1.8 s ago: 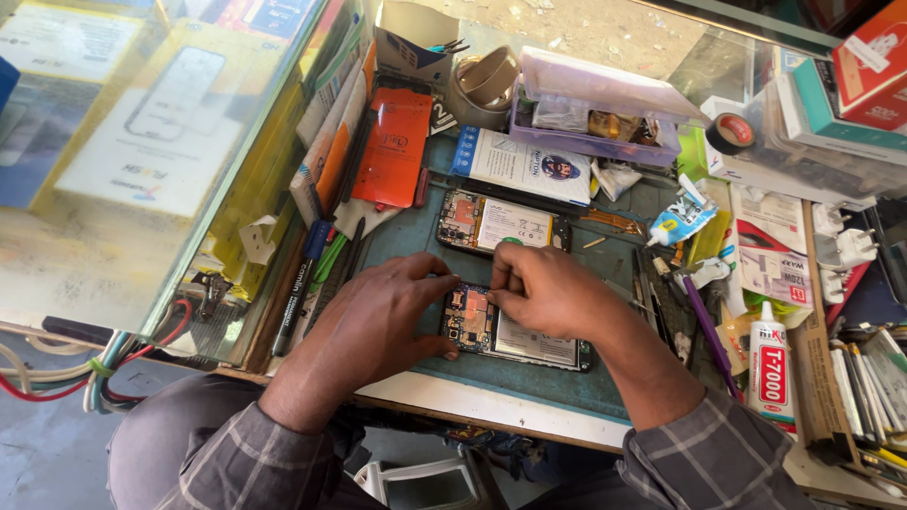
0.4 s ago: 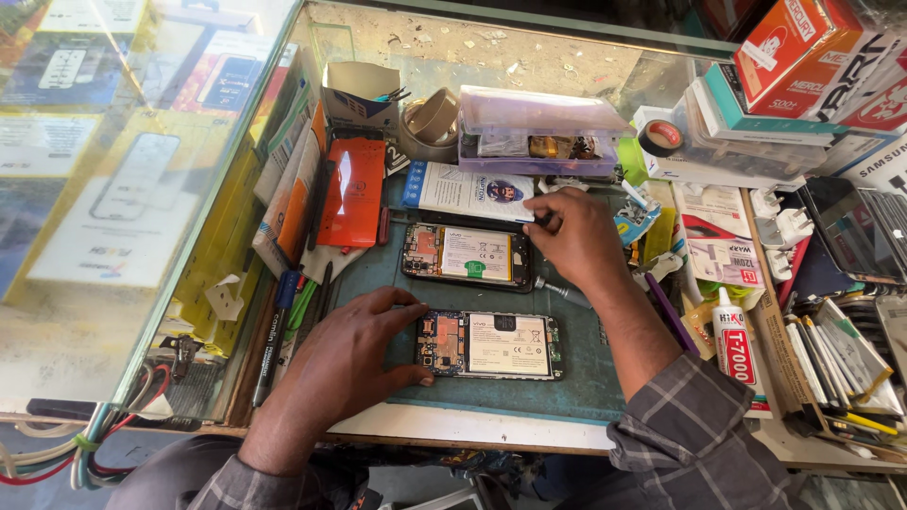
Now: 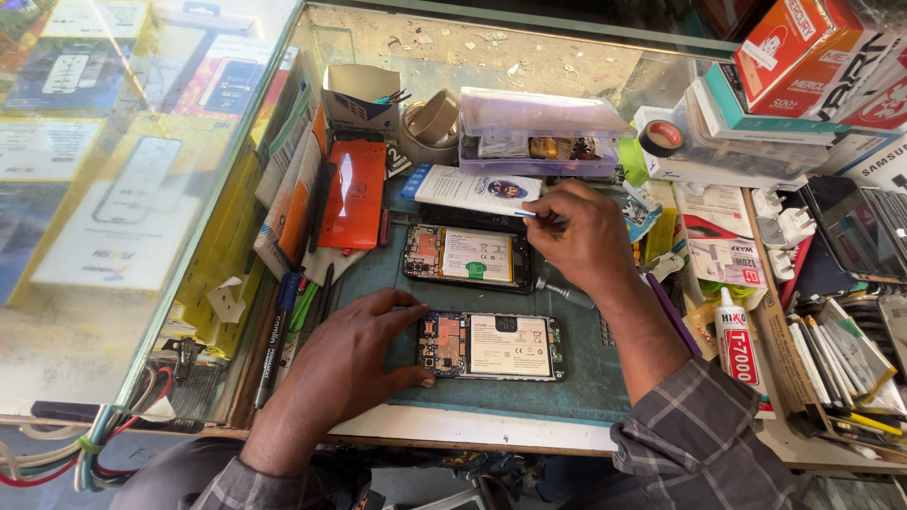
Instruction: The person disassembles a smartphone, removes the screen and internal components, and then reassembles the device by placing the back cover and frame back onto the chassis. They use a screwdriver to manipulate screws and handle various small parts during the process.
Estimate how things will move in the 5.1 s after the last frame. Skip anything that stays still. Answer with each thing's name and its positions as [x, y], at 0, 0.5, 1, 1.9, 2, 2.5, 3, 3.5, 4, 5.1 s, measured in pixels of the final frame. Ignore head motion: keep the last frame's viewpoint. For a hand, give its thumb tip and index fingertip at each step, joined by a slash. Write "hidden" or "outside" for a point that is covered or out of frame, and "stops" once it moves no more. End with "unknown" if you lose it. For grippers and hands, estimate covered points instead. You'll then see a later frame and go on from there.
white and blue Nipton packaging sleeve: [472, 190] [448, 218] [388, 330] [377, 335] [378, 335] [390, 332] [373, 338] [378, 340] [368, 333] [364, 328]
silver phone frame: hidden hidden hidden hidden hidden [472, 319] [476, 316] [482, 324] [491, 311] [525, 298]
dark grey phone back panel: hidden hidden hidden hidden hidden hidden [473, 316] [482, 324] [491, 311] [525, 298]
left hand: [427, 380]/[423, 310] [431, 370]/[423, 316] [454, 392]/[411, 257] [448, 379]/[420, 270] [453, 376]/[423, 271] [417, 373]/[416, 284] [400, 377]/[401, 284] [428, 399]/[411, 285] [417, 389]/[399, 275] [406, 376]/[392, 278]
right hand: [527, 221]/[533, 210] [511, 260]/[520, 249] [459, 363]/[462, 351] [456, 315]/[455, 319] [456, 316]/[460, 319] [476, 312]/[478, 315] [507, 302]/[518, 309] [485, 290]/[468, 288] [529, 270]/[511, 268] [569, 254]/[550, 253]

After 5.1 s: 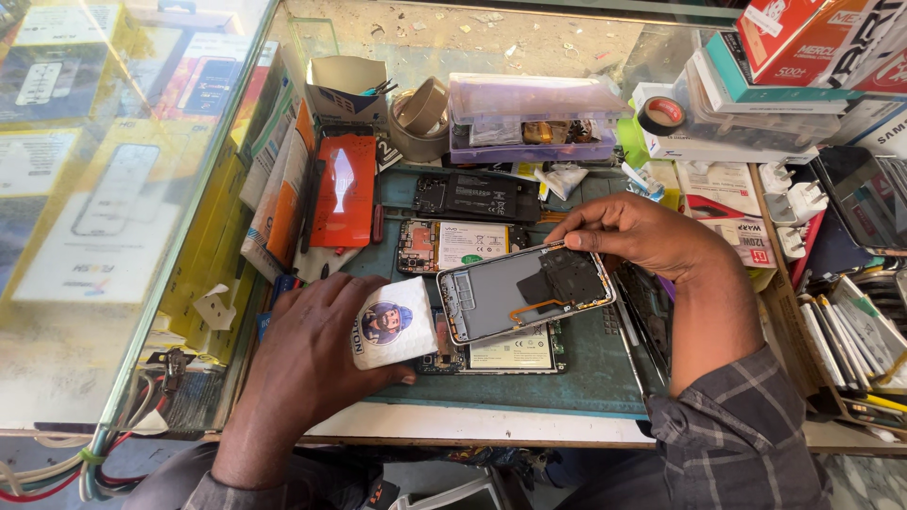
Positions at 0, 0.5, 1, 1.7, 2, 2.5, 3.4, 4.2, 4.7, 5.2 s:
white and blue Nipton packaging sleeve: [359, 329] [380, 347] [381, 372] [391, 322] [396, 313] [433, 295] [432, 292] [398, 357] [343, 171] [367, 176]
silver phone frame: [526, 290] [533, 288] [532, 290] [539, 289] [522, 317] [515, 313] [518, 310] stops
dark grey phone back panel: [526, 290] [533, 288] [532, 290] [539, 289] [522, 317] [515, 313] [518, 310] stops
left hand: [404, 376]/[385, 277] [420, 409]/[393, 291] [424, 402]/[405, 307] [431, 397]/[406, 275] [440, 385]/[430, 274] [453, 373]/[459, 279] [446, 370]/[461, 249] [446, 401]/[422, 284] [404, 222]/[337, 139] [404, 202]/[358, 124]
right hand: [569, 242]/[550, 242] [577, 239]/[559, 239] [574, 239]/[556, 242] [577, 239]/[559, 239] [549, 260]/[534, 262] [545, 260]/[530, 261] [548, 257]/[532, 260] [550, 258]/[534, 259] stops

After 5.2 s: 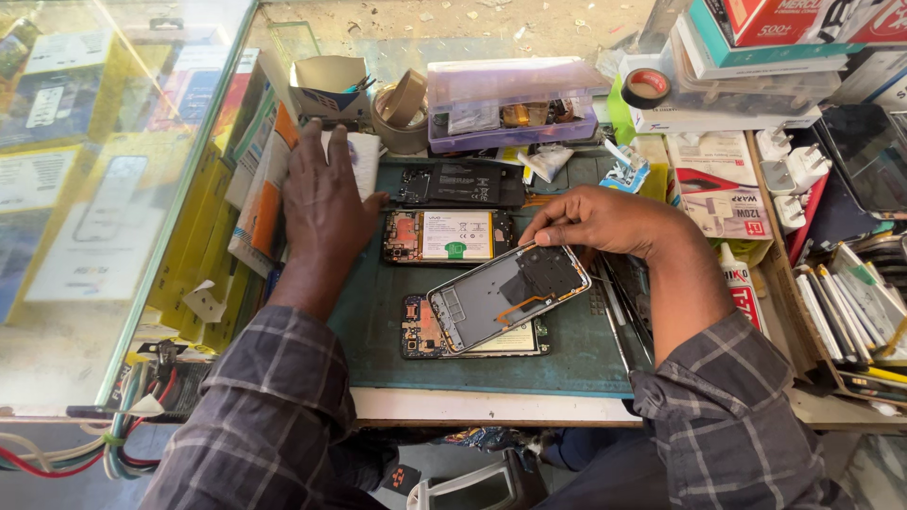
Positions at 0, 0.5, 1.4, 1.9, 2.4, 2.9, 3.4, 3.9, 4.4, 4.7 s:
white and blue Nipton packaging sleeve: [347, 173] [336, 196] stops
silver phone frame: [509, 296] [522, 279] [528, 265] [527, 259] [477, 288] [465, 293] stops
dark grey phone back panel: [509, 296] [522, 279] [528, 265] [527, 259] [477, 288] [465, 293] stops
open phone chassis with white battery and blue board: [480, 341] [476, 331] [466, 347] stops
left hand: [386, 195]/[334, 123] [419, 353]/[409, 277] [406, 383]/[418, 298] [431, 328]/[417, 276] [435, 347]/[410, 251] [417, 341]/[404, 255] stops
right hand: [538, 241]/[523, 246] [557, 227]/[541, 228] [566, 216]/[550, 219] [563, 215]/[549, 217] [517, 241]/[504, 245] [512, 259]/[502, 256] [519, 257]/[500, 256] [532, 261]/[499, 248] [518, 264]/[501, 252] [519, 265]/[502, 254]

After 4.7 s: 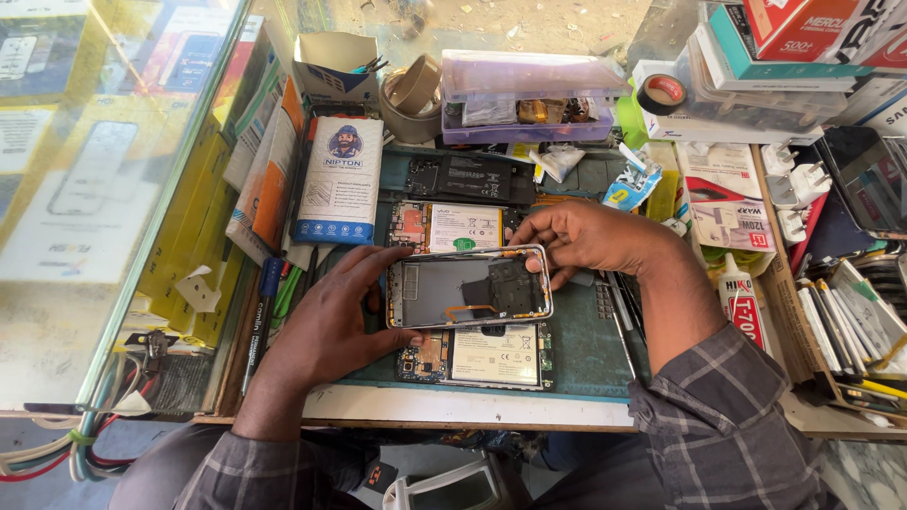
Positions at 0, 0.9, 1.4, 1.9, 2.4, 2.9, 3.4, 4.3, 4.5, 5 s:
silver phone frame: [469, 289] [463, 285] [462, 277] [445, 249] [430, 235] [423, 230] [427, 234] [439, 253] [445, 261] [451, 271]
dark grey phone back panel: [471, 290] [467, 287] [467, 276] [470, 264] [477, 257] [483, 248] [487, 228] [475, 214] [449, 209] [449, 209]
left hand: [422, 346]/[410, 244] [407, 343]/[399, 247] [406, 342]/[396, 242] [402, 323]/[372, 226] [397, 316]/[357, 219] [393, 311]/[350, 215] [395, 314]/[353, 217] [398, 329]/[368, 228] [399, 336]/[371, 231] [396, 344]/[376, 234]
right hand: [529, 264]/[509, 252] [545, 258]/[528, 249] [545, 246]/[525, 231] [545, 244]/[528, 230] [555, 237]/[538, 222] [560, 231]/[547, 216] [563, 214]/[553, 198] [545, 207]/[536, 190] [538, 214]/[531, 200] [484, 247]/[487, 215]

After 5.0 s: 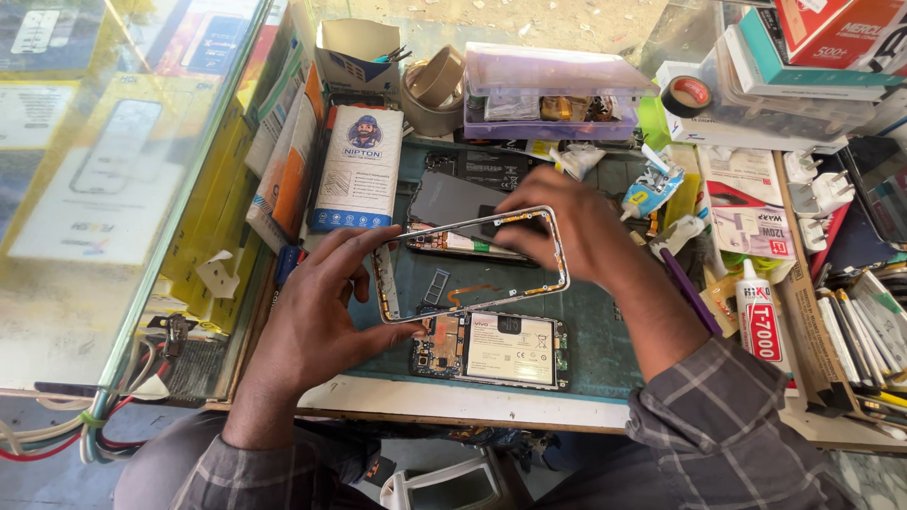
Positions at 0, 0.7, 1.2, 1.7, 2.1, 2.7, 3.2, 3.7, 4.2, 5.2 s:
silver phone frame: [472, 265] [463, 267] [462, 277] [462, 276] [461, 275] [461, 273] [464, 273] [462, 273] [474, 276] [531, 298]
left hand: [413, 336]/[397, 224] [407, 341]/[387, 226] [401, 350]/[380, 235] [402, 349]/[382, 237] [404, 348]/[379, 235] [403, 349]/[380, 235] [404, 346]/[384, 233] [403, 347]/[386, 232] [415, 347]/[402, 235] [492, 351]/[465, 265]
right hand: [501, 242]/[505, 210] [459, 274]/[440, 244] [406, 259]/[411, 230] [394, 253]/[395, 231] [411, 264]/[391, 236] [412, 260]/[396, 230] [408, 262]/[395, 228] [462, 291]/[459, 274] [519, 255]/[502, 242] [579, 334]/[548, 279]

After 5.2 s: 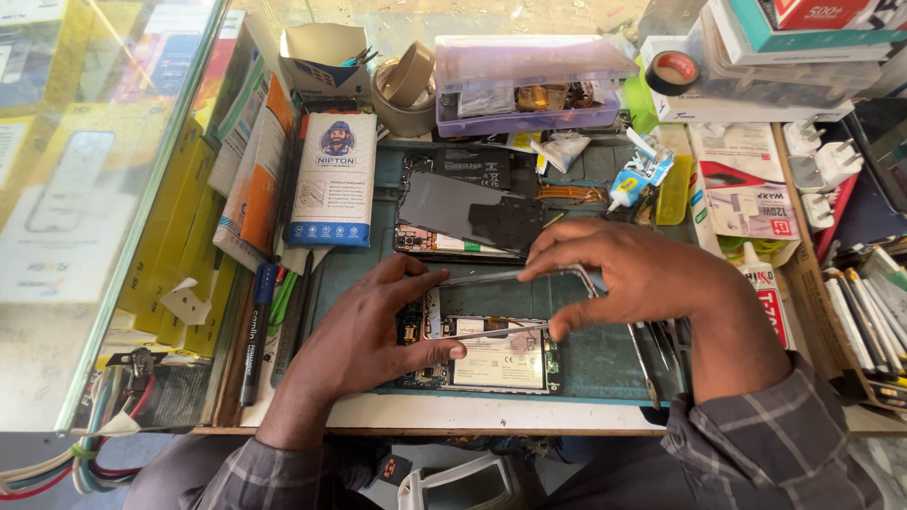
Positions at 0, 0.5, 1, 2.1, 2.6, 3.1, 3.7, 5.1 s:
silver phone frame: [507, 305] [504, 306] [498, 304] [512, 272] [521, 255] [523, 270] [527, 264] [527, 240]
left hand: [466, 363]/[440, 273] [466, 374]/[440, 275] [452, 367]/[440, 281] [424, 321]/[420, 273] [421, 389]/[412, 301] [428, 379]/[413, 302] [426, 385]/[417, 303] [408, 288]/[401, 287]
right hand: [556, 340]/[525, 283] [544, 348]/[545, 328] [543, 321]/[546, 309] [546, 250]/[539, 242] [556, 239]/[551, 233] [553, 247]/[545, 240] [556, 242]/[550, 234] [568, 223]/[562, 218]

